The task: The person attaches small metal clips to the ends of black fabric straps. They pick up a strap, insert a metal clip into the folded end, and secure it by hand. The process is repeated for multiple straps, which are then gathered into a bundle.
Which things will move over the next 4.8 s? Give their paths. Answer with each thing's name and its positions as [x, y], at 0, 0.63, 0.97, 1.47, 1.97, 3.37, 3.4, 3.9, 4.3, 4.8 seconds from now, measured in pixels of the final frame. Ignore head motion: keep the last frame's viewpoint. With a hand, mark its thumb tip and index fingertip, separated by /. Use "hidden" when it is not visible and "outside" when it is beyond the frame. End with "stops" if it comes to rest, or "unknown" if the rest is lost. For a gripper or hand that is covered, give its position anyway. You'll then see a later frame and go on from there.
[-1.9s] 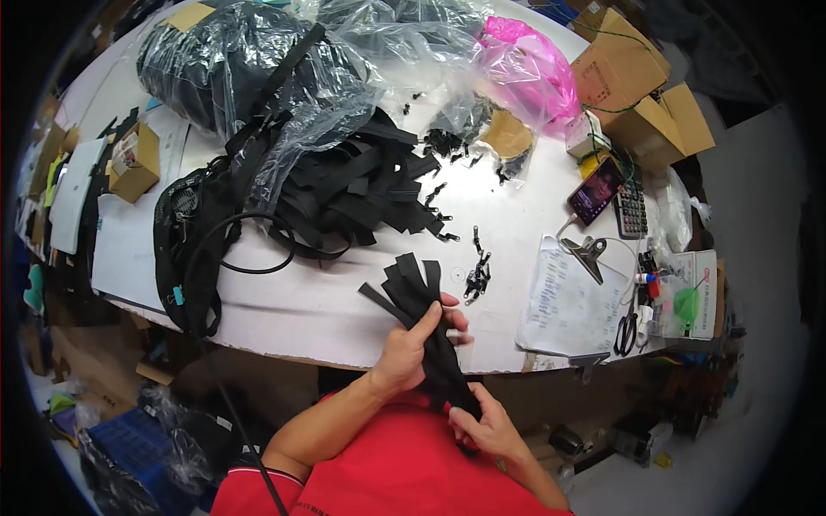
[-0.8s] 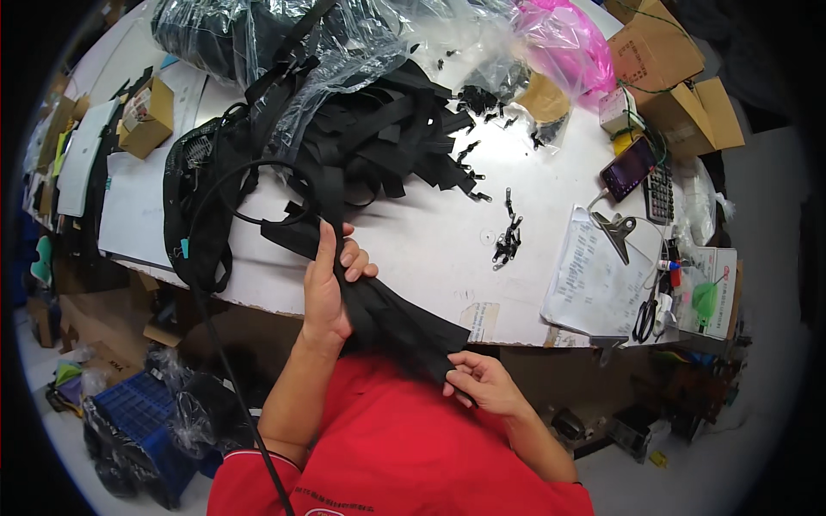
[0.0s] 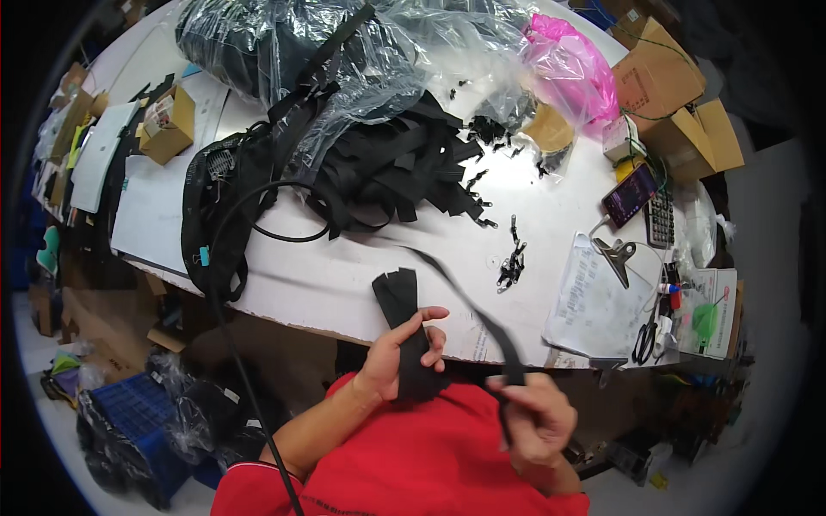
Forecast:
bundle of black straps: [410, 335] [372, 326] [371, 321] [425, 325] [421, 350] [420, 340] [419, 340] [404, 342] [409, 339] [353, 354]
left hand: [405, 301]/[443, 310] [380, 325]/[402, 314] [387, 314]/[401, 309] [428, 285]/[444, 279] [439, 352]/[454, 361] [418, 311]/[445, 314] [416, 309]/[442, 314] [427, 342]/[447, 332] [435, 341]/[447, 333] [376, 342]/[392, 348]
right hand: [506, 403]/[497, 388] [444, 255]/[470, 226] [435, 199]/[443, 210] [478, 401]/[472, 402] [430, 280]/[421, 286] [464, 404]/[475, 397] [470, 402]/[478, 395] [452, 364]/[448, 367] [449, 362]/[441, 364] [443, 313]/[449, 298]

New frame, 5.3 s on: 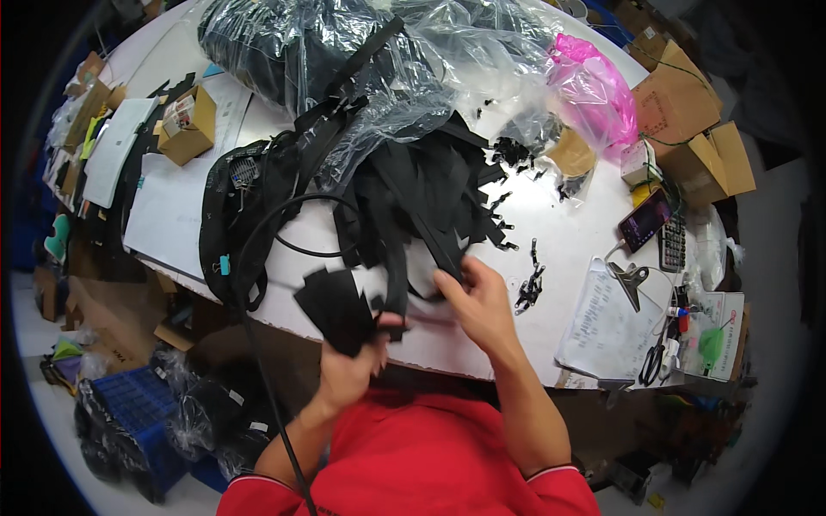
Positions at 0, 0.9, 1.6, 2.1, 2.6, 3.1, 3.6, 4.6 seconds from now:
bundle of black straps: [346, 322] [427, 345] [325, 316] [453, 316] [434, 354] [440, 340] [438, 356] [427, 334]
handful of black straps: [436, 239] [484, 350] [487, 390] [469, 449] [526, 361] [478, 355] [506, 342] [552, 355]
left hand: [381, 334]/[392, 321] [447, 334]/[460, 330] [345, 317]/[366, 325] [473, 305]/[480, 295] [462, 364]/[466, 364] [460, 347]/[472, 332] [455, 364]/[467, 356] [455, 339]/[469, 333]
right hand: [436, 274]/[444, 276] [507, 394]/[487, 390] [494, 397]/[489, 399] [489, 460]/[485, 457] [522, 389]/[520, 382] [499, 368]/[495, 360] [482, 362]/[484, 350] [527, 350]/[538, 359]

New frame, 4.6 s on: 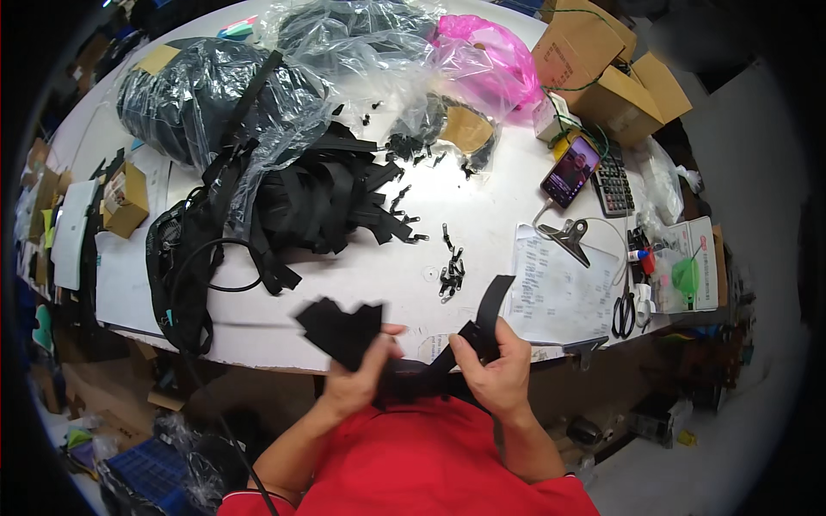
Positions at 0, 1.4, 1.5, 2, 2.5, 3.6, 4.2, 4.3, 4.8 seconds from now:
bundle of black straps: [355, 342] [355, 343] [363, 328] [422, 362] [375, 353] [343, 351] [367, 393] [374, 391] [383, 388]
handful of black straps: [478, 335] [665, 349] [551, 398] [476, 363] [469, 336] hidden hidden hidden hidden
left hand: [383, 341]/[398, 332] [373, 343]/[383, 350] [380, 326]/[396, 334] [437, 398]/[451, 378] [418, 368]/[415, 354] [356, 341]/[375, 340] [391, 392]/[389, 358] [394, 389]/[395, 363] [395, 369]/[389, 359]
right hand: [453, 336]/[471, 342] [604, 388]/[616, 360] [539, 450]/[546, 423] [458, 359]/[455, 349] [448, 349]/[443, 352] [383, 422]/[382, 413] [407, 378]/[400, 367] [412, 380]/[407, 369] [411, 351]/[405, 343]

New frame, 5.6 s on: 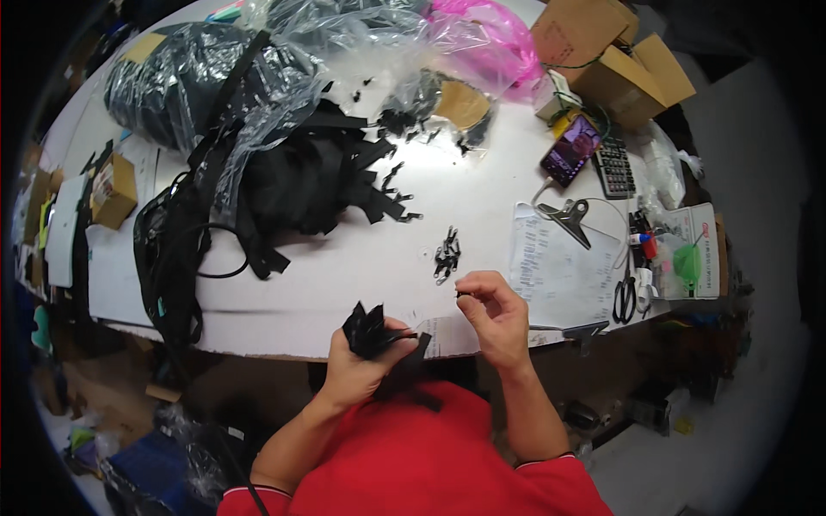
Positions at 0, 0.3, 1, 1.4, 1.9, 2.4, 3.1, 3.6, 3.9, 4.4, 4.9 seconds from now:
bundle of black straps: [372, 338] [375, 346] [383, 348] [370, 351] [374, 354] [382, 357] [385, 373] [361, 340] [364, 340] [357, 339] [368, 343]
black fabric strap: [413, 361] [413, 369] [416, 363] [414, 364] [415, 372] [414, 370] [419, 381] stops
small metal clip: [462, 294] [424, 338] [422, 344] [426, 341] [416, 350] [417, 343] [410, 340] [405, 338] [404, 344] [401, 354] hidden
left hand: [410, 344]/[406, 333] [414, 348]/[408, 335] [415, 352]/[406, 341] [403, 349]/[406, 332] [403, 350]/[410, 337] [402, 356]/[409, 333] [401, 355]/[401, 339] [393, 344]/[395, 334] [395, 349]/[397, 337] [390, 350]/[392, 337] [400, 337]/[395, 337]
right hand: [460, 299]/[461, 288] [430, 341]/[430, 327] [430, 352]/[428, 341] [425, 352]/[430, 342] [421, 356]/[419, 354] [412, 350]/[417, 350] [415, 348]/[416, 340] [412, 338]/[414, 332] [414, 350]/[415, 342] [411, 349]/[411, 344] [401, 353]/[410, 349]

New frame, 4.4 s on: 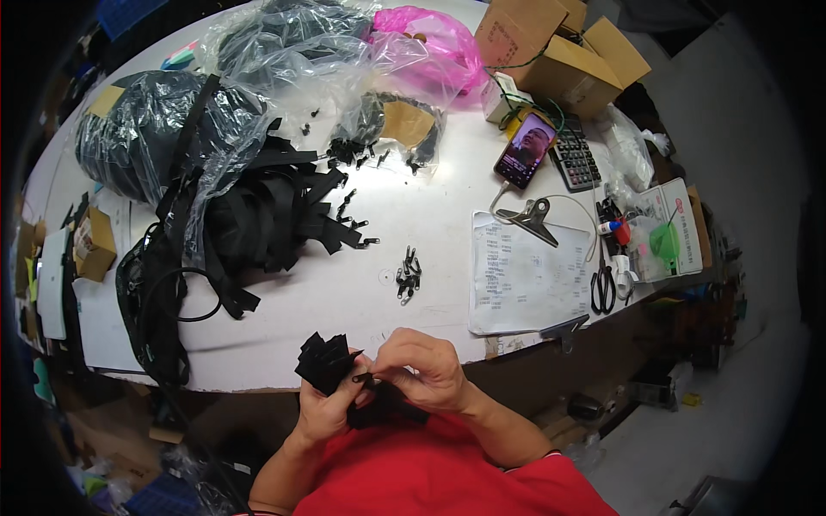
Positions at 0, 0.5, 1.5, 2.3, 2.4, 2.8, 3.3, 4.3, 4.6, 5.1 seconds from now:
bundle of black straps: [328, 366] [340, 369] [330, 354] [368, 385] [361, 382] [361, 371] [360, 368] [347, 371] [348, 371] [354, 374]
black fabric strap: [385, 401] [386, 400] [502, 298] stops
black fabric strap: hidden hidden [389, 372] [386, 377] [386, 378] [385, 380] [385, 380] [382, 385] stops
small metal clip: hidden hidden hidden [398, 278] [403, 276] [399, 350] [396, 354] [389, 360] stops
left hand: [360, 374]/[361, 361] [369, 360]/[365, 360] [354, 348]/[361, 336] [371, 372]/[376, 359] [368, 372]/[373, 358] [379, 371]/[377, 356] [387, 369]/[376, 355] [375, 365]/[377, 351] stops
right hand: [378, 371]/[376, 367] [372, 375]/[381, 370] [411, 353]/[414, 337] [403, 280]/[408, 270] [404, 283]/[408, 274] [402, 358]/[403, 343] [406, 369]/[406, 354] [394, 369]/[391, 362] stops

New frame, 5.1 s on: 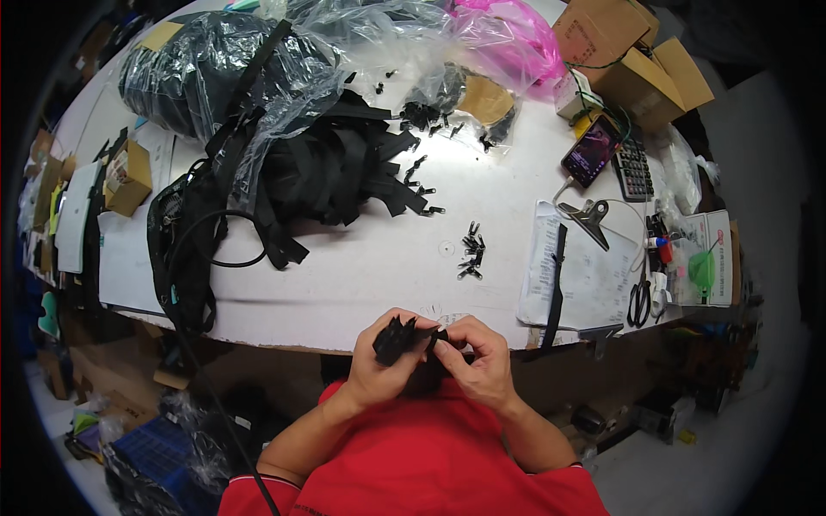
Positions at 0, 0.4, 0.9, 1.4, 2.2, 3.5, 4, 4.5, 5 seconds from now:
bundle of black straps: [400, 343] [404, 346] [417, 368] [403, 348] [411, 343] [396, 342] [400, 341] [400, 343] [412, 356]
black fabric strap: [430, 362] [430, 363] [430, 365] [429, 367] [554, 293] stops
small metal clip: hidden hidden hidden hidden hidden [467, 294] [463, 323] [453, 333] [442, 343]
left hand: [426, 338]/[434, 325] [423, 343]/[433, 325] [425, 349]/[430, 335] [422, 339]/[420, 335] [430, 330]/[444, 323] [420, 340]/[419, 333] [426, 341]/[424, 335] [424, 343]/[422, 333] [433, 348]/[431, 334]
right hand: [438, 344]/[439, 342] [439, 342]/[440, 343] [436, 346]/[437, 346] [431, 349]/[441, 341] [457, 329]/[456, 313] [475, 297]/[472, 286] [476, 315]/[459, 315] [461, 334]/[451, 324] [450, 348]/[451, 336]

